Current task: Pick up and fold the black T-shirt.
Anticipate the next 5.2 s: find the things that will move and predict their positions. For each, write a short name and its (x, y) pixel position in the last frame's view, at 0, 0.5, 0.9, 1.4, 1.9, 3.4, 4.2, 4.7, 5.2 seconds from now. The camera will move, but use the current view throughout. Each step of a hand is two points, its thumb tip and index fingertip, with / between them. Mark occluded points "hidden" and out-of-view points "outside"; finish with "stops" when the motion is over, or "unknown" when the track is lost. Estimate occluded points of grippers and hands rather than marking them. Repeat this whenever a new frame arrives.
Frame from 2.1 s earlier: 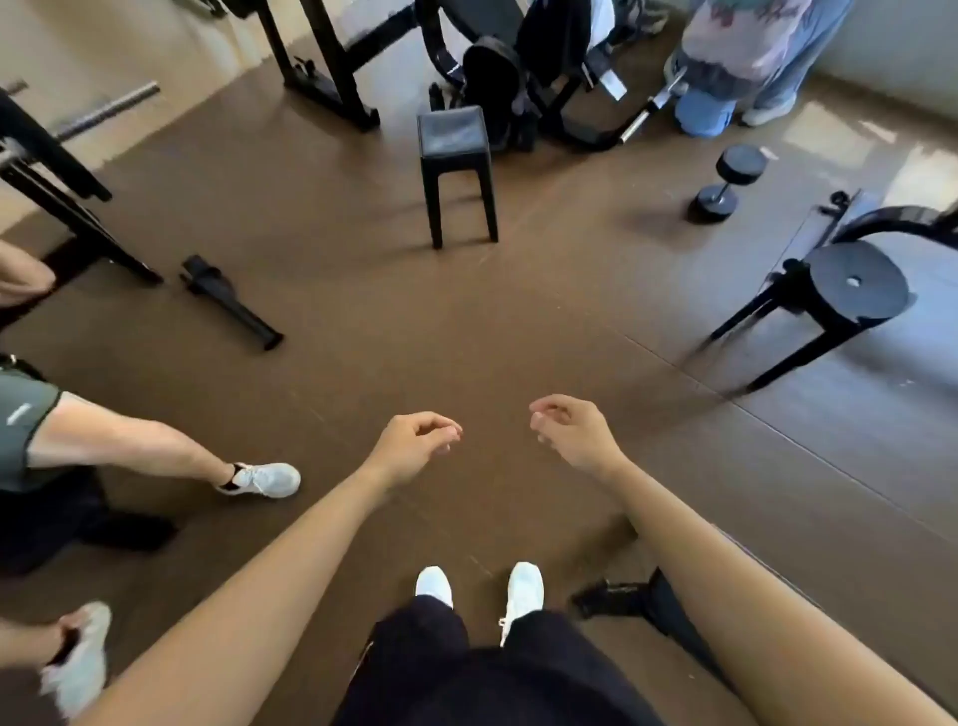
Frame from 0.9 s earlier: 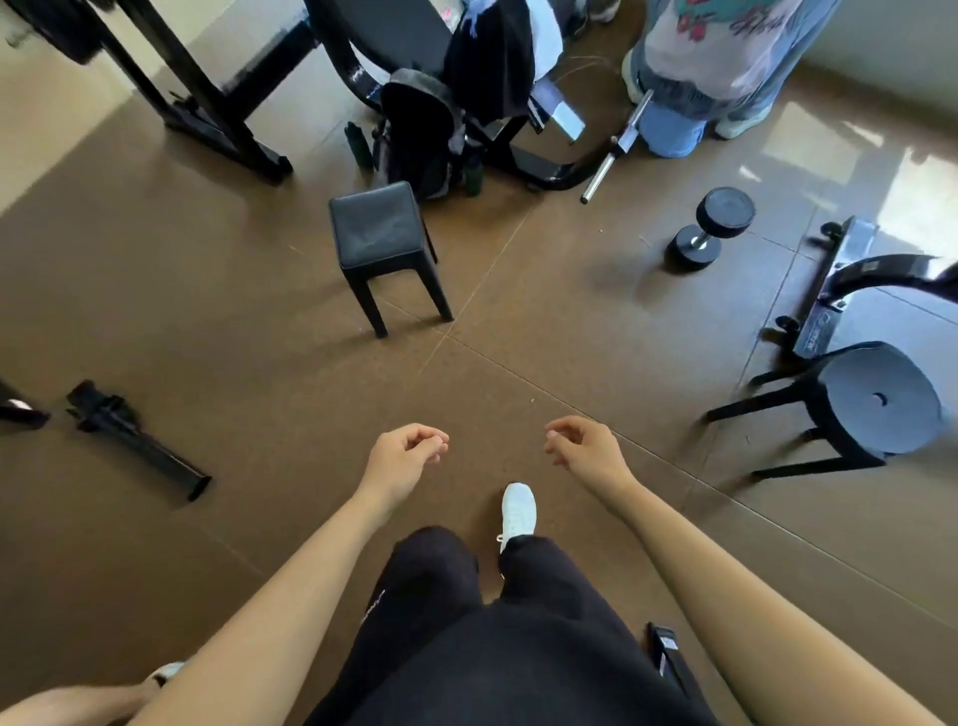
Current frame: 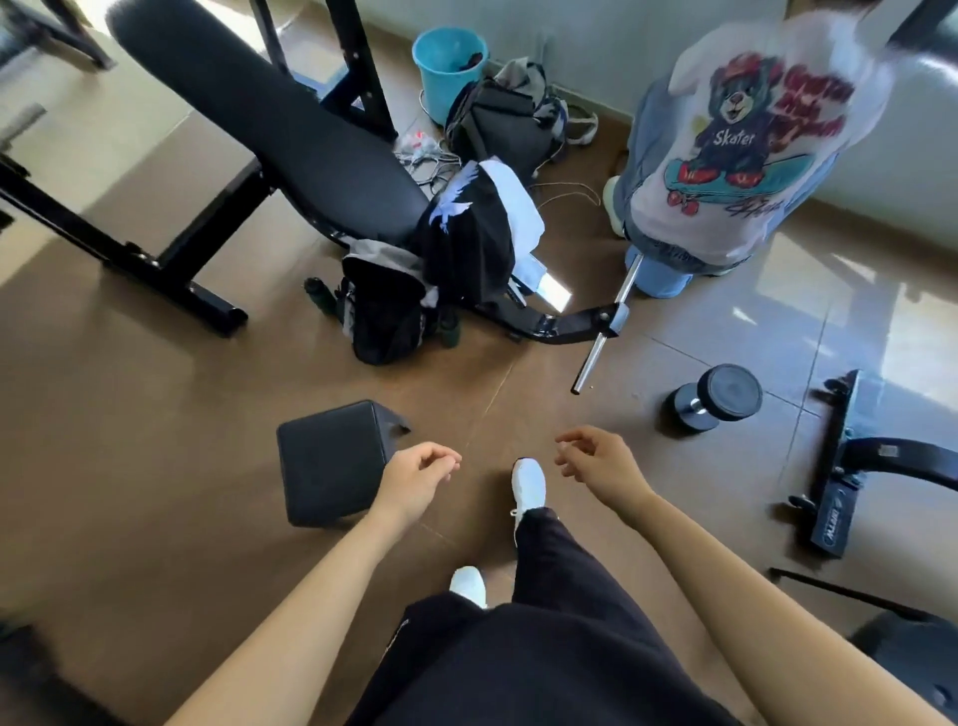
black T-shirt with eagle print: (469, 235) (469, 235) (469, 235) (469, 241) (439, 215) (386, 229) (341, 260) (349, 259) (341, 247)
left hand: (447, 458)/(460, 463) (455, 295)/(466, 293) (433, 207)/(440, 204) (453, 202)/(450, 204) (437, 165)/(433, 180) (323, 155)/(341, 130) (254, 161)/(265, 165) (273, 207)/(274, 217) (246, 245)/(246, 239)
right hand: (566, 448)/(557, 445) (526, 259)/(520, 264) (484, 178)/(483, 183) (472, 178)/(478, 179) (443, 186)/(446, 172) (372, 135)/(360, 142) (345, 250)/(342, 248) (362, 234)/(363, 230) (346, 152)/(349, 154)

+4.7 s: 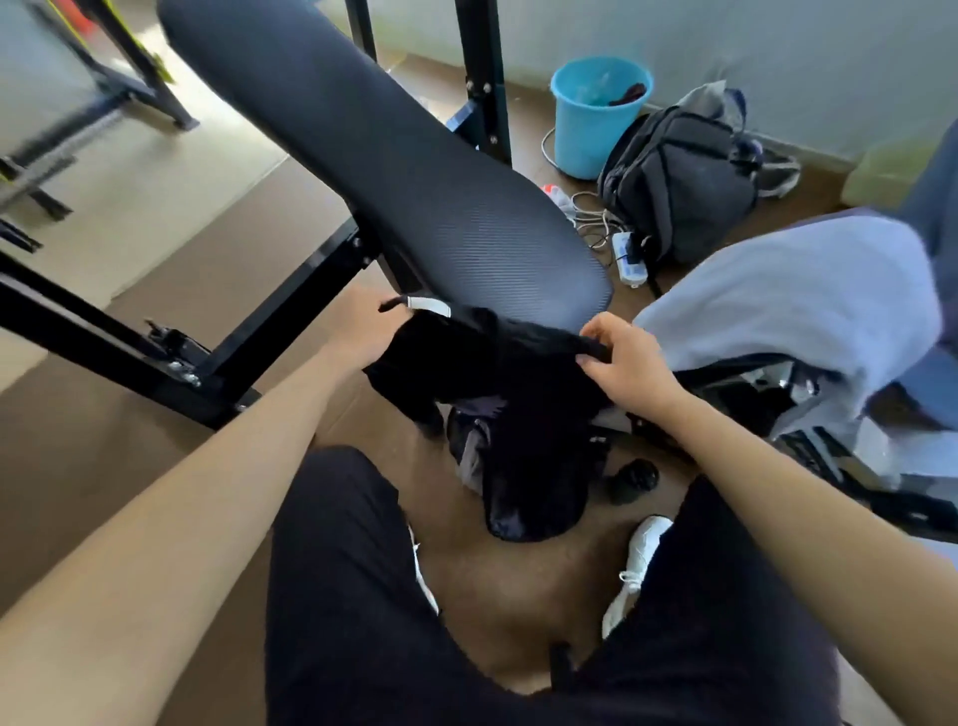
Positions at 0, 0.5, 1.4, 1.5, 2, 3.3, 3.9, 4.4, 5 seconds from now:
black T-shirt with eagle print: (501, 382) (519, 415) (503, 413) (495, 412) (502, 416) (482, 366) (485, 379) (490, 384) (519, 422)
left hand: (404, 306)/(404, 324) (356, 391)/(361, 383) (288, 302)/(296, 350) (306, 298)/(299, 347) (315, 308)/(311, 336) (320, 211)/(313, 222) (359, 251)/(355, 231) (357, 208)/(328, 216) (501, 240)/(509, 255)
right hand: (579, 361)/(584, 354) (691, 185)/(669, 196) (716, 184)/(711, 190) (696, 215)/(696, 235) (709, 255)/(705, 270) (690, 227)/(682, 220) (676, 217)/(705, 237) (656, 210)/(662, 224) (506, 210)/(507, 259)

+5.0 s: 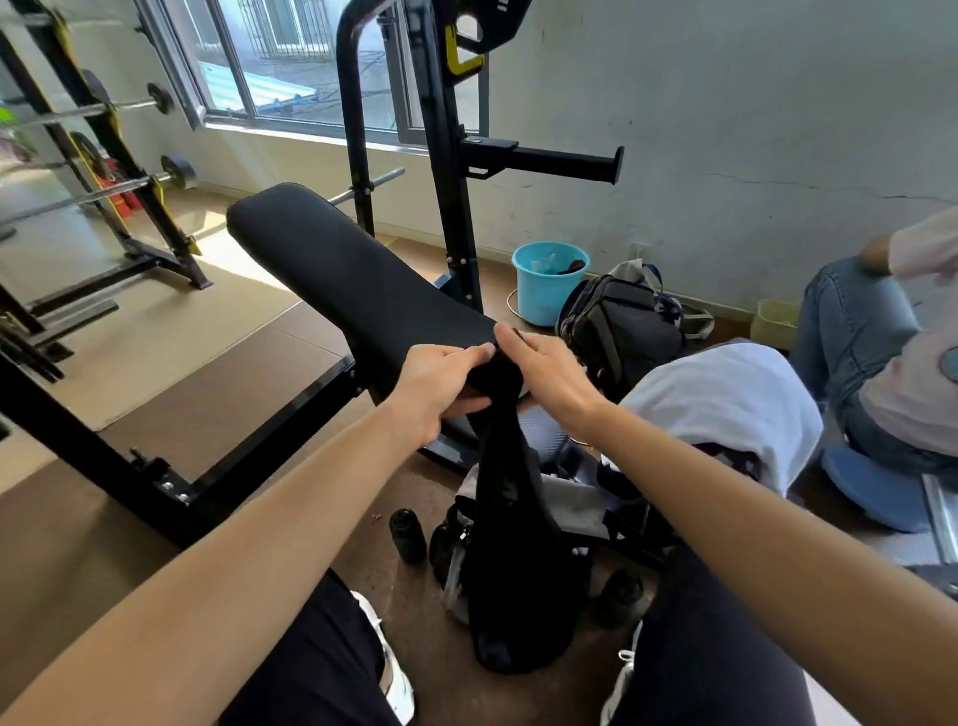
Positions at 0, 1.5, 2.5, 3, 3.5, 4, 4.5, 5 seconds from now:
black T-shirt with eagle print: (509, 486) (538, 499) (508, 454) (533, 430) (482, 530) (504, 505) (511, 516) (503, 450)
left hand: (490, 349)/(496, 359) (423, 421)/(446, 417) (521, 484)/(497, 452) (501, 460)/(507, 477) (467, 445)/(497, 448) (483, 423)/(516, 436) (464, 417)/(476, 427) (441, 363)/(441, 394)
right hand: (494, 328)/(494, 363) (544, 416)/(556, 411) (539, 322)/(529, 320) (606, 284)/(604, 280) (553, 401)/(550, 398) (578, 482)/(567, 516) (554, 454)/(551, 449) (552, 375)/(548, 379)

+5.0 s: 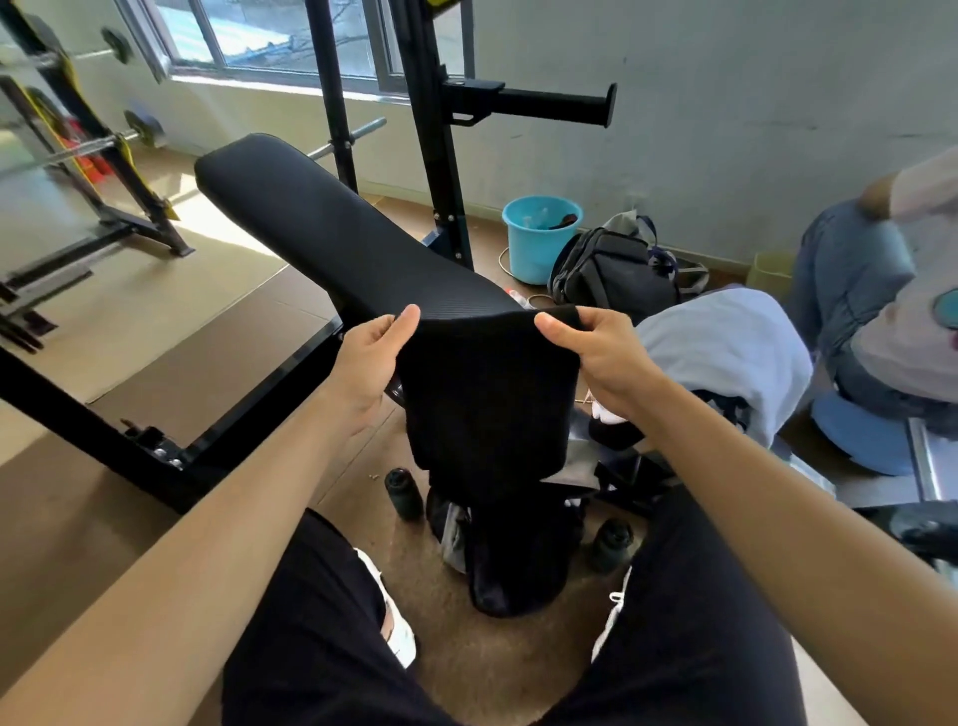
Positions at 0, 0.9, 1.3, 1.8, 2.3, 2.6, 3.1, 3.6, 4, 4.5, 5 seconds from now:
black T-shirt with eagle print: (488, 401) (494, 455) (497, 468) (477, 461) (486, 447) (486, 420) (489, 469) (506, 468) (502, 465) (479, 476) (546, 547)
black and grey backpack: (509, 542) (509, 542) (509, 542) (509, 542) (509, 542) (509, 542) (509, 542) (509, 542) (509, 542) (509, 542) (491, 450)
left hand: (421, 314)/(424, 347) (447, 388)/(427, 368) (435, 414)/(456, 407) (431, 456)/(450, 394) (431, 408)/(441, 398) (429, 380)/(445, 383) (476, 474)/(434, 441) (454, 430)/(459, 431) (508, 469)/(502, 445) (480, 442)/(444, 449) (489, 512)/(493, 522)
right hand: (536, 323)/(533, 327) (555, 388)/(548, 376) (550, 440)/(542, 370) (533, 453)/(520, 433) (548, 394)/(543, 396) (542, 416)/(524, 423) (530, 464)/(516, 436) (519, 485)/(517, 447) (528, 508)/(507, 469) (487, 516)/(508, 460) (535, 549)/(533, 532)

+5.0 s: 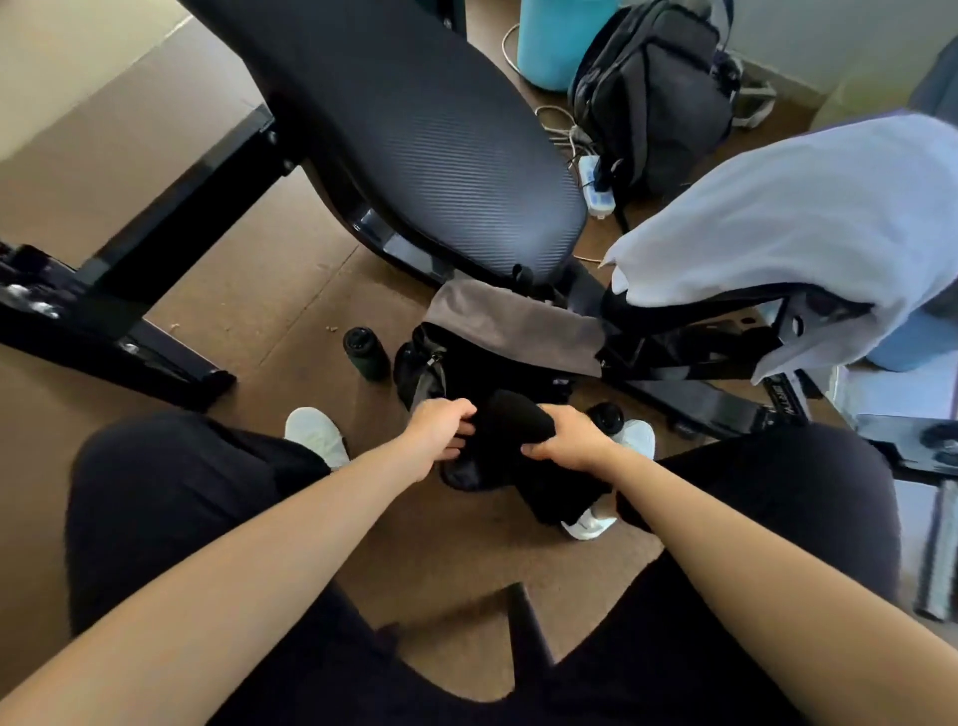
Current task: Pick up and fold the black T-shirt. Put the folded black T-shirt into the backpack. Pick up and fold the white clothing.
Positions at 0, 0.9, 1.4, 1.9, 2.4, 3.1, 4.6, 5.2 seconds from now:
black T-shirt with eagle print: (536, 449) (515, 344) (488, 375) (465, 401) hidden hidden hidden hidden
black and grey backpack: (494, 374) (489, 375) (476, 386) (468, 390) (466, 390) (501, 344) (522, 403) (522, 403)
white cloth: (801, 225) (801, 225) (801, 225) (801, 225) (801, 225) (801, 225) (820, 225) (839, 221)
left hand: (471, 406)/(474, 416) (439, 424)/(433, 420) (449, 433)/(417, 408) (437, 448)/(412, 428) (434, 441)/(395, 423) (440, 361)/(438, 355) (732, 318)/(708, 254) (812, 253)/(807, 245)
right hand: (523, 453)/(521, 429) (529, 350)/(526, 307) (509, 383)/(493, 345) (476, 421)/(464, 380) (521, 387)/(534, 348) (591, 257)/(576, 247) (876, 284)/(851, 283) (843, 287)/(833, 289)

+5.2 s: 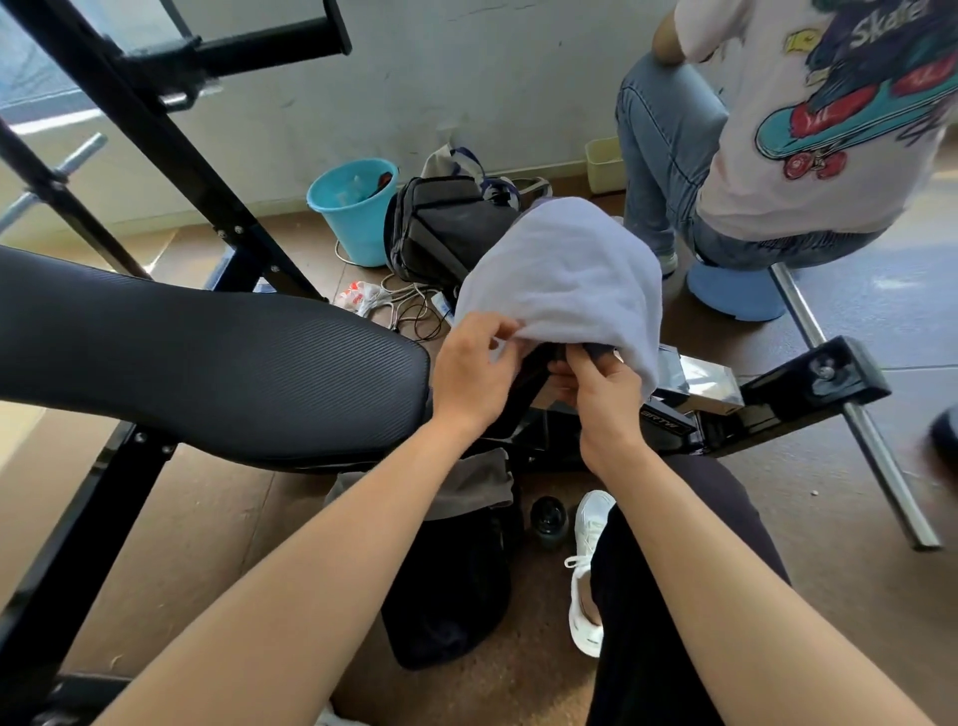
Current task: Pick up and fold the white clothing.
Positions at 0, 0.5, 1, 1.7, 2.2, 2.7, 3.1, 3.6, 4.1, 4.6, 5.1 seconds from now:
white cloth: (566, 281) (516, 294) (531, 309) (630, 339) (518, 472) (515, 473) (455, 514) (410, 660) (369, 595) (374, 613) (376, 591)
left hand: (524, 333)/(520, 329) (344, 255)/(361, 259) (480, 365)/(458, 329) (521, 299)/(524, 273) (567, 284)/(572, 244) (519, 335)/(522, 286) (401, 507)/(410, 490) (323, 604)/(342, 631) (259, 591)/(319, 586) (244, 616)/(255, 613) (228, 635)/(222, 638)
right hand: (569, 341)/(563, 347) (557, 355)/(582, 392) (547, 331)/(559, 291) (705, 319)/(707, 312) (559, 436)/(547, 440) (528, 443)/(518, 444) (413, 468)/(421, 477) (395, 555)/(404, 557) (330, 673)/(346, 664) (346, 576)/(401, 590) (447, 541)/(434, 542)

